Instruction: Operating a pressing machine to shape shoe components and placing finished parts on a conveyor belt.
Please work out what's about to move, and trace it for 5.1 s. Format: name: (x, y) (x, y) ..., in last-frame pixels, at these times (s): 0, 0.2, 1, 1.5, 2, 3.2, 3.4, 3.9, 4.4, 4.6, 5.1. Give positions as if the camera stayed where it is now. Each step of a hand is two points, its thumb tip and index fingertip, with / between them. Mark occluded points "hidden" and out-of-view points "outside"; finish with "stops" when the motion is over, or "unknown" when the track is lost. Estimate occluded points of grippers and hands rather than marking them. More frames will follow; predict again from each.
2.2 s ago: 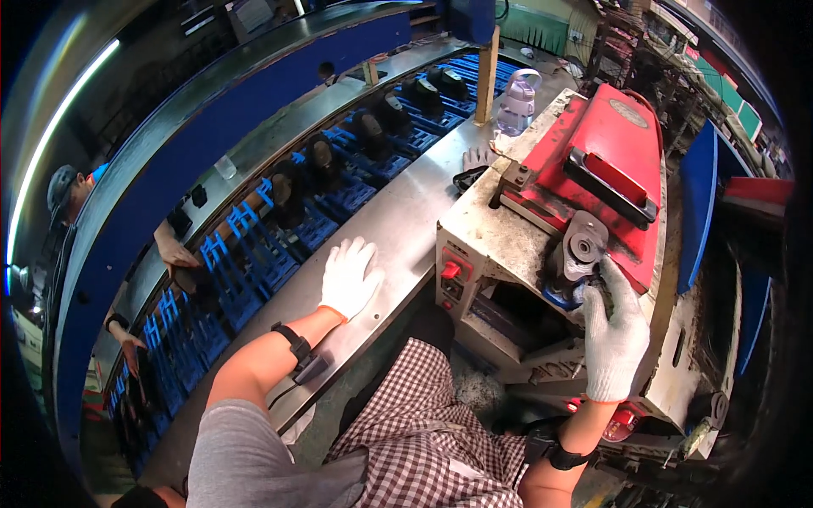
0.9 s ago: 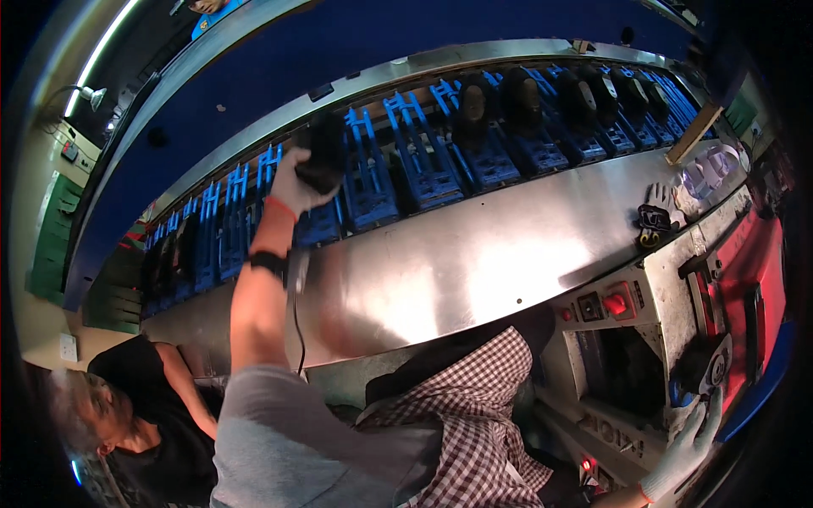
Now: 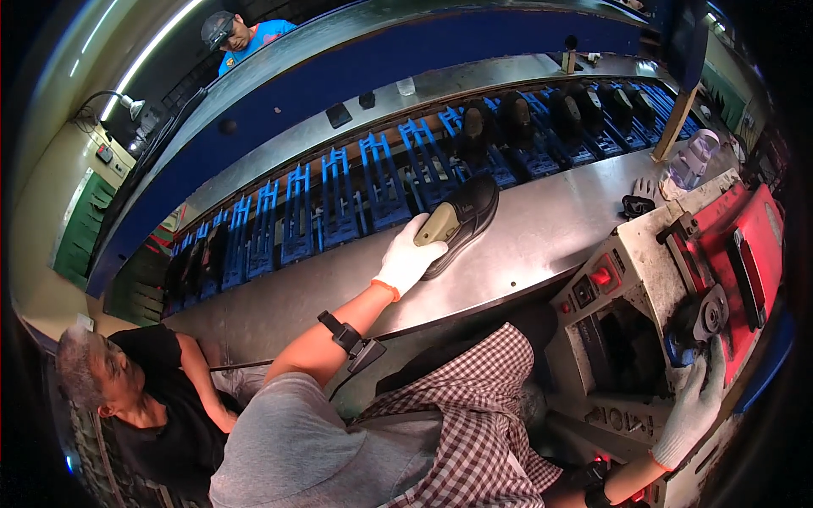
metal locking cam with taped lever: (706, 317) (707, 315) (709, 317) (711, 321) (706, 314) (713, 335) stops
left hand: (442, 246)/(426, 216) (443, 246)/(426, 215) (448, 247)/(428, 216) (455, 250)/(433, 217) (446, 226)/(451, 199) unknown

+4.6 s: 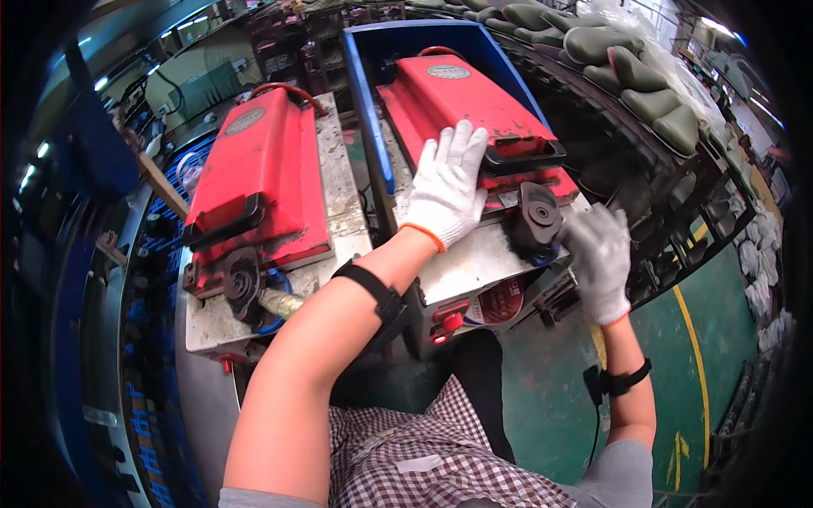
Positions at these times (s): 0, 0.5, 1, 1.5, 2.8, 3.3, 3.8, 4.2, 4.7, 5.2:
black shoe on a last: hidden hidden hidden hidden hidden hidden hidden hidden (224, 208) (255, 189)
red press lid with black handle: (258, 180) (258, 180) (254, 156) (257, 156) (257, 155) (271, 149) (266, 154) (273, 155) (278, 80) (253, 76)
metal locking cam with taped lever: (244, 284) (244, 284) (245, 281) (251, 278) (261, 277) (272, 263) (254, 277) stops
left hand: (482, 188)/(478, 128) (299, 201)/(291, 174) (287, 230)/(273, 226) (290, 230)/(274, 229) (296, 229)/(280, 224) (308, 221)/(295, 210) (297, 229)/(280, 221) (286, 224)/(272, 223) (176, 98)/(175, 62) (155, 228)/(136, 185)
right hand: (582, 248)/(571, 219) (401, 297)/(381, 264) (292, 296)/(274, 262) (298, 293)/(280, 260) (298, 288)/(282, 261) (308, 276)/(290, 247) (286, 305)/(283, 290) (236, 363)/(230, 305) (261, 242)/(257, 216) (252, 175)/(257, 147)

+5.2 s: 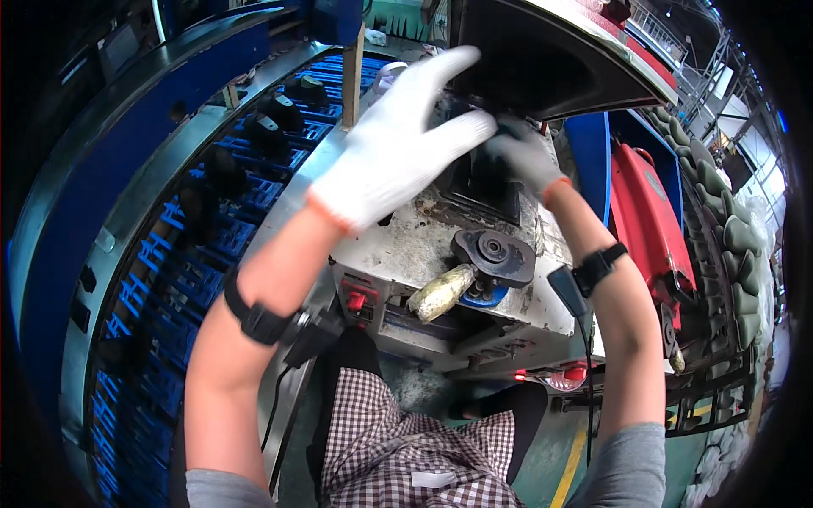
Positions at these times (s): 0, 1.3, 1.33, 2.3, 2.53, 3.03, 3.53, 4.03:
black shoe on a last: (483, 155) (170, 241) (165, 244) hidden hidden hidden hidden hidden
black shoe on a last: hidden (122, 355) (122, 355) (171, 343) (290, 268) (494, 155) (488, 147) hidden
red press lid with black handle: (559, 53) (559, 53) (559, 53) (559, 53) (559, 53) (559, 53) (555, 50) (538, 149)
left hand: (478, 125)/(461, 58) (171, 245)/(154, 251) (169, 245)/(153, 252) (154, 376)/(168, 340) (247, 353)/(299, 254) (518, 110)/outside (602, 1)/outside (592, 142)/(562, 130)
right hand: (493, 143)/(497, 119) (546, 272)/(546, 243) (546, 270)/(546, 243) (517, 292)/(512, 271) (387, 358)/(401, 246) (519, 132)/(516, 123) (459, 155)/(488, 138) (452, 352)/(435, 336)

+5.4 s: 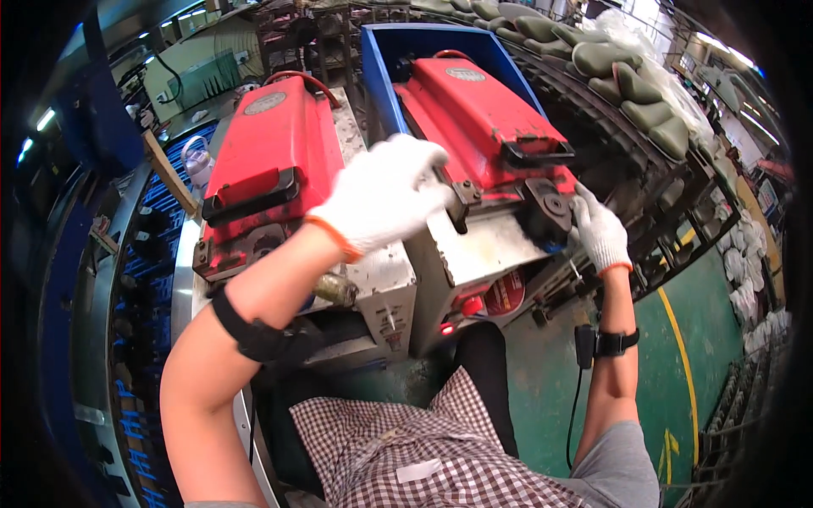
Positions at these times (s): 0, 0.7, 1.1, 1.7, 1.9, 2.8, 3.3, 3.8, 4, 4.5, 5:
black shoe on a last: hidden hidden (475, 131) (424, 305) (364, 368) (336, 420) (340, 429) (341, 429) stops
red press lid with black handle: (480, 121) (519, 108) (543, 23) (479, 29) stops
left hand: (438, 190)/(435, 161) (498, 152)/(514, 128) (502, 3)/outside (271, 232)/(319, 191) (225, 311)/(286, 279) (252, 404)/(258, 382) (267, 409)/(272, 395) (268, 409)/(273, 392) (270, 410)/(275, 395) (275, 406)/(278, 393) (277, 406)/(279, 394)
right hand: (578, 200)/(579, 192) (554, 209)/(549, 191) (476, 158)/(482, 116) (550, 326)/(490, 276) (470, 380)/(418, 346) (412, 414)/(379, 394) (408, 426)/(382, 408) stops

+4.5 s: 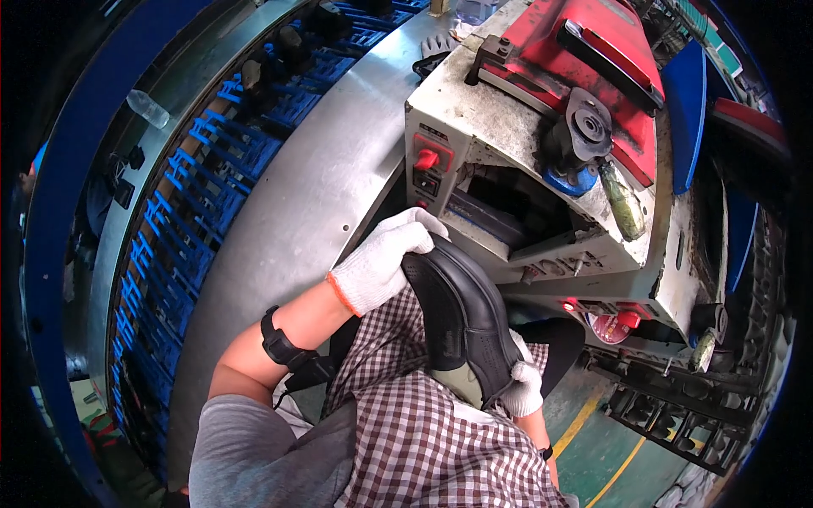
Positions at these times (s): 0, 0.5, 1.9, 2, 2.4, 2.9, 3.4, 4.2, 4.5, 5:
black shoe on a last: (459, 317) (458, 320) (460, 328) (461, 331) (461, 333) (437, 286) (270, 184) (226, 108) stops
left hand: (425, 243)/(442, 235) (422, 245)/(432, 234) (423, 275)/(443, 267) (426, 278)/(443, 269) (435, 282)/(441, 271) (383, 205)/(405, 194) (296, 200)/(309, 188) (261, 120)/(223, 121) (308, 191)/(290, 160) (318, 181)/(313, 162)
right hand: (515, 368)/(492, 325) (509, 369)/(492, 324) (514, 369)/(487, 328) (514, 370)/(489, 328) (516, 372)/(493, 340) (526, 325)/(490, 296) (438, 265)/(420, 217) (572, 271)/(566, 247) (631, 197)/(634, 173) (628, 197)/(625, 177)

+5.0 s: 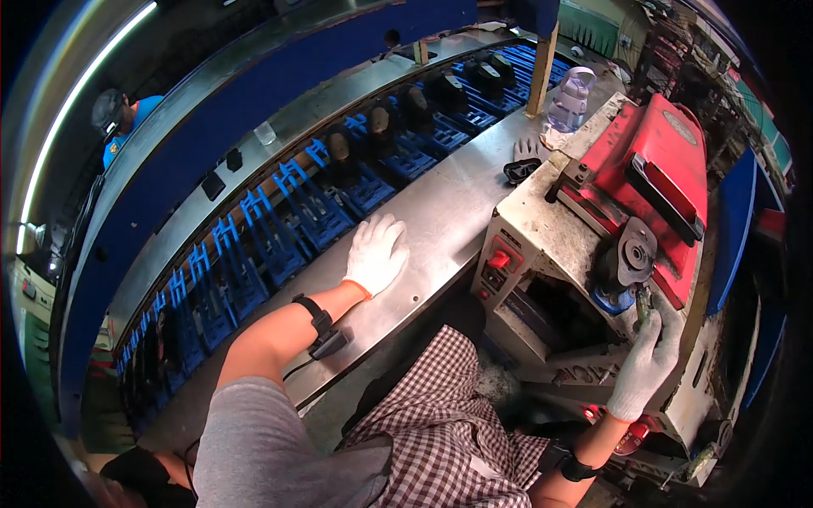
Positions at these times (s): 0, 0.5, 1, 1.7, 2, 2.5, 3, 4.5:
black shoe on a last: hidden hidden (205, 224) (234, 255) (240, 251) (560, 270) (763, 365) hidden
red press lid with black handle: (769, 229) (769, 229) (769, 229) (769, 229) (769, 229) (769, 229) (769, 229) (752, 326)
left hand: (403, 247)/(402, 229) (402, 246)/(403, 230) (402, 245)/(403, 231) (238, 237)/(218, 249) (230, 259)/(239, 252) (433, 321)/(504, 264) unknown
right hand: (658, 317)/(660, 298) (640, 298)/(651, 257) (643, 301)/(651, 263) (652, 299)/(656, 265) (657, 300)/(661, 265) (521, 414)/(587, 309) unknown

